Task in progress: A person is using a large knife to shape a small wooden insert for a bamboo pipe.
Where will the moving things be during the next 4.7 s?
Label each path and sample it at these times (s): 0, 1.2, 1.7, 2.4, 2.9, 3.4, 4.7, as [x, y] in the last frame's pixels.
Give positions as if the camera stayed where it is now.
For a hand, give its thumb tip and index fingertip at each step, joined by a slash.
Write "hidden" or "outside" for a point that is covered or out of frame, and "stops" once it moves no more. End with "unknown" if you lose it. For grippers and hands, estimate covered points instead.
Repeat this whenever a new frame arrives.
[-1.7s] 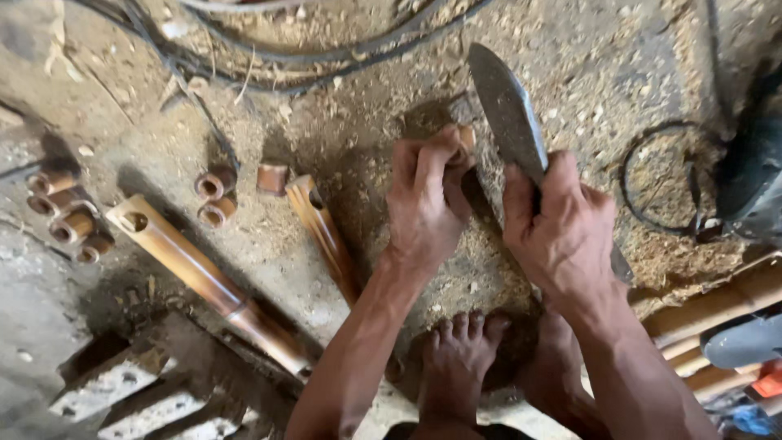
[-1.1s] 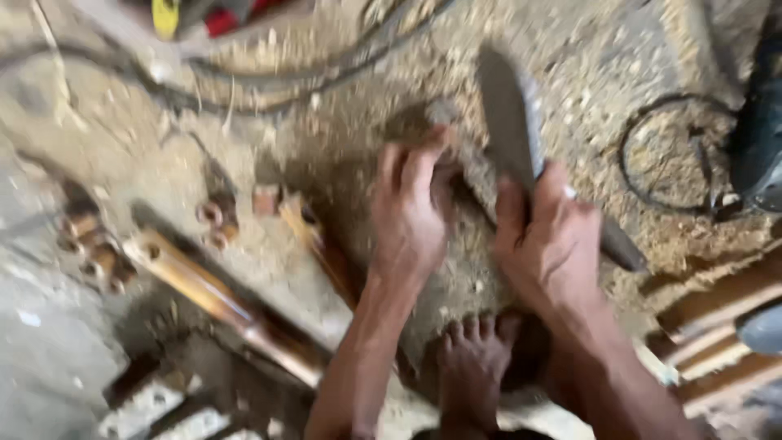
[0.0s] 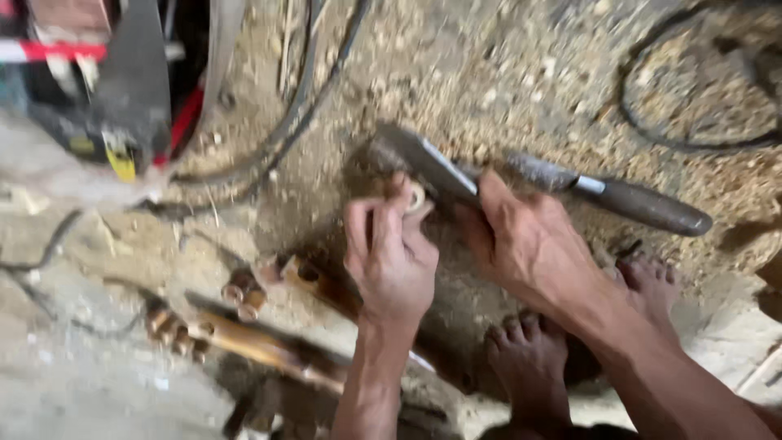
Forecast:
large broad-bladed knife: [455, 183] [515, 161] [573, 186] [524, 213] [497, 238] [416, 138] [420, 129]
small bamboo insert piece: [412, 196] [401, 204] [412, 236] [405, 241] [402, 250] [398, 259] [412, 254]
weathered wooden plank: [447, 205] [447, 205] [447, 205] [468, 205] [512, 227] [459, 124] [482, 86]
left hand: [410, 204]/[412, 193] [406, 212]/[393, 208] [440, 235]/[406, 211] [443, 226]/[415, 229] [421, 296]/[435, 302] [415, 262]/[377, 255] [427, 258]/[396, 252]
right hand: [467, 207]/[473, 208] [505, 196]/[531, 201] [565, 216]/[575, 203] [518, 255]/[549, 244] [544, 251]/[538, 271] [468, 129]/[460, 143] [474, 145]/[457, 142]

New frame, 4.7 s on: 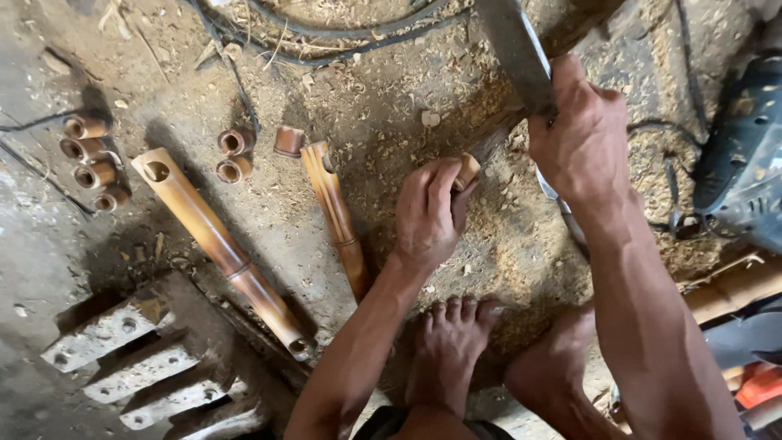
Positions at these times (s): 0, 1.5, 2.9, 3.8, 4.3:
large broad-bladed knife: [529, 76] [483, 174] [542, 140] [577, 76] [571, 76]
small bamboo insert piece: [464, 171] [456, 170] [468, 191] [466, 156] [476, 156]
weathered wooden plank: [525, 104] [592, 36] [592, 36] [539, 98] [549, 95]
left hand: [471, 183]/[456, 162] [456, 177]/[447, 163] [480, 196]/[467, 180] [469, 171]/[455, 137] [484, 171]/[471, 137]
right hand: [558, 107]/[552, 97] [487, 192]/[498, 197] [495, 138]/[520, 161] [569, 98]/[573, 113] [572, 110]/[568, 109]

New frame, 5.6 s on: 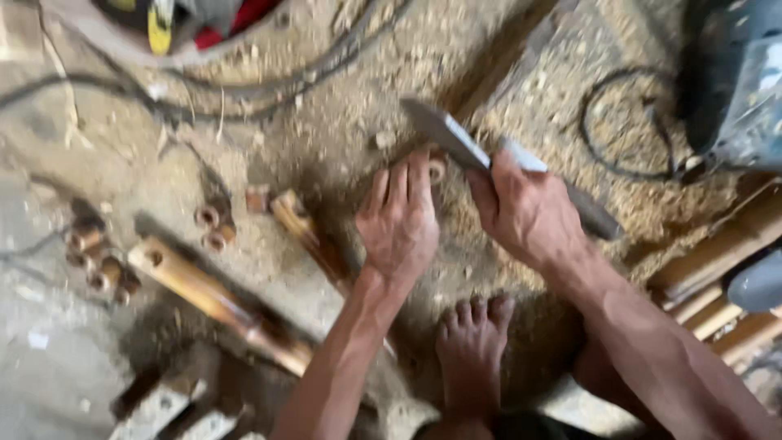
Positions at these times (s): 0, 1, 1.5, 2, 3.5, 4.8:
large broad-bladed knife: [467, 149] [453, 147] [457, 158] [447, 145] [467, 142] [467, 162]
left hand: [427, 170]/[421, 143] [414, 169]/[408, 155] [422, 173]/[417, 167] [406, 167]/[407, 156] [418, 169]/[414, 158] [427, 171]/[422, 152]
right hand: [467, 179]/[496, 183] [484, 188]/[507, 197] [459, 183]/[489, 196] [467, 190]/[497, 195] [479, 170]/[491, 186] [462, 186]/[481, 196]

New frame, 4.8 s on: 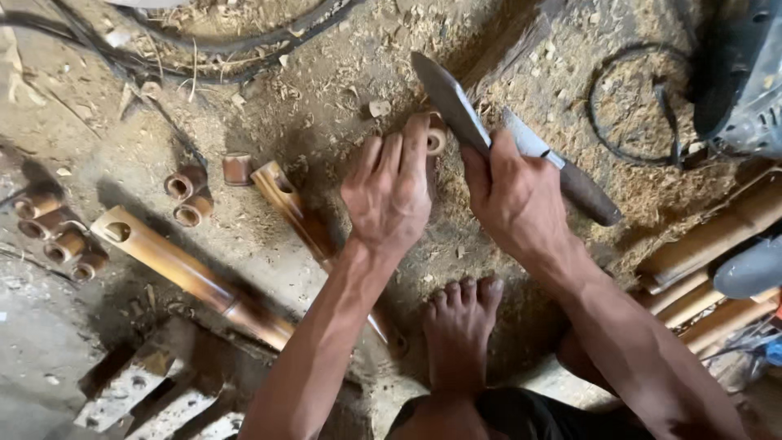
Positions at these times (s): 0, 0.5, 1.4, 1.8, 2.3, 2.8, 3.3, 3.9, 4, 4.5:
large broad-bladed knife: [469, 127] [480, 125] [495, 131] [484, 130] [481, 134] [496, 120] [462, 129] [459, 115] [476, 116] [491, 128]
small bamboo insert piece: [434, 136] [430, 135] [439, 138] [437, 134] [435, 134] [435, 128] [431, 139] [428, 136] [431, 133] [440, 160]
left hand: [426, 136]/[421, 114] [422, 133]/[420, 110] [434, 137]/[429, 117] [428, 138]/[422, 118] [435, 141]/[419, 116] [423, 126]/[422, 111] [418, 135]/[419, 116] [424, 135]/[420, 120] [421, 131]/[422, 117] [429, 153]/[448, 130]
right hand: [464, 153]/[483, 165] [482, 175]/[508, 195] [477, 162]/[499, 171] [479, 162]/[490, 173] [467, 161]/[488, 167] [470, 149]/[494, 157] [451, 160]/[472, 160] [462, 147]/[491, 153] [463, 147]/[486, 147] [447, 162]/[465, 162]

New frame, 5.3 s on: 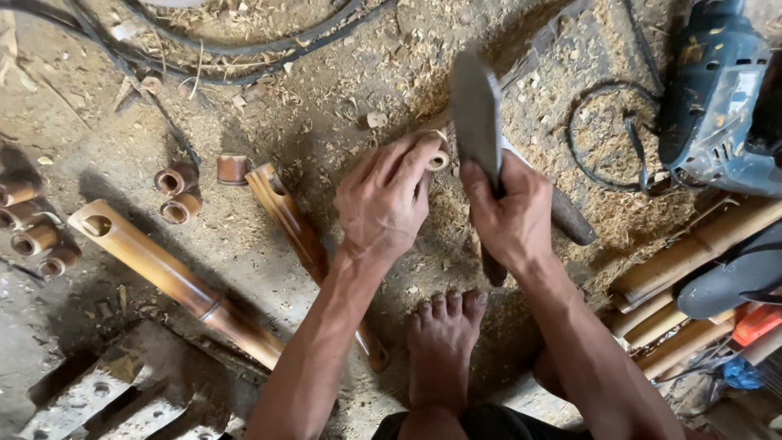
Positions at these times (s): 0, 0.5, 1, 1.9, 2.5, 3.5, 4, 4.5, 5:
large broad-bladed knife: [480, 149] [467, 140] [476, 135] [487, 129] [449, 130] [457, 139] [456, 132] [472, 127] [481, 124]
small bamboo insert piece: [436, 155] [429, 147] [429, 144] [429, 137] [415, 137] [425, 145] [425, 145] [431, 145] [437, 132]
left hand: [427, 157]/[435, 135] [427, 145]/[427, 129] [428, 147]/[421, 142] [420, 134]/[421, 121] [403, 124]/[412, 130] [416, 134]/[423, 134] [409, 141]/[420, 128] [429, 143]/[421, 148] [430, 130]/[431, 128]
right hand: [475, 169]/[473, 179] [466, 168]/[469, 184] [468, 160]/[485, 173] [444, 170]/[468, 176] [473, 164]/[494, 175] [445, 163]/[464, 179] [452, 161]/[474, 166] [481, 151]/[497, 168] [487, 149]/[497, 162]

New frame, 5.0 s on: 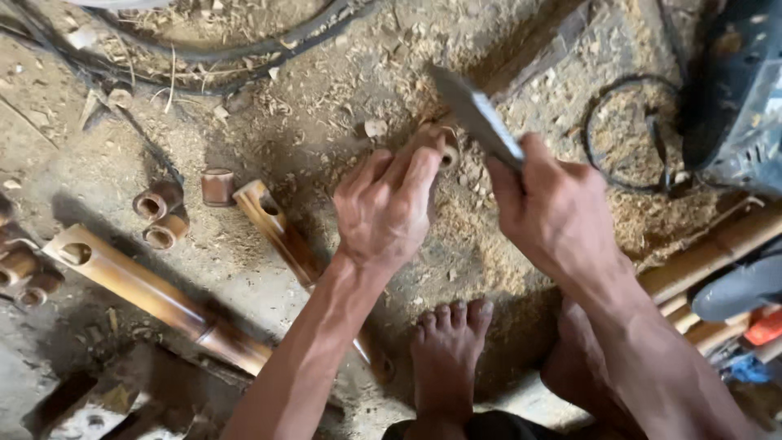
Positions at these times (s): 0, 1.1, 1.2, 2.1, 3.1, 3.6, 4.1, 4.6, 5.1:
large broad-bladed knife: [495, 134] [517, 128] [475, 137] [518, 177] [502, 160] [511, 131] [494, 134] [510, 130] [506, 128]
small bamboo insert piece: [446, 148] [436, 150] [436, 153] [404, 137] [449, 150] [455, 148] [455, 141] [460, 135] [466, 140]
left hand: [437, 145]/[439, 143] [423, 148]/[430, 137] [434, 152]/[434, 140] [395, 158]/[422, 134] [454, 170]/[441, 142] [452, 163]/[445, 151] [454, 157]/[450, 133] [460, 151]/[456, 126] [462, 153]/[462, 130]
right hand: [501, 164]/[513, 177] [504, 169]/[544, 132] [489, 169]/[493, 180] [512, 200]/[519, 211] [497, 191]/[502, 198] [502, 162]/[508, 168] [487, 163]/[498, 168] [501, 164]/[511, 169] [488, 164]/[509, 166]

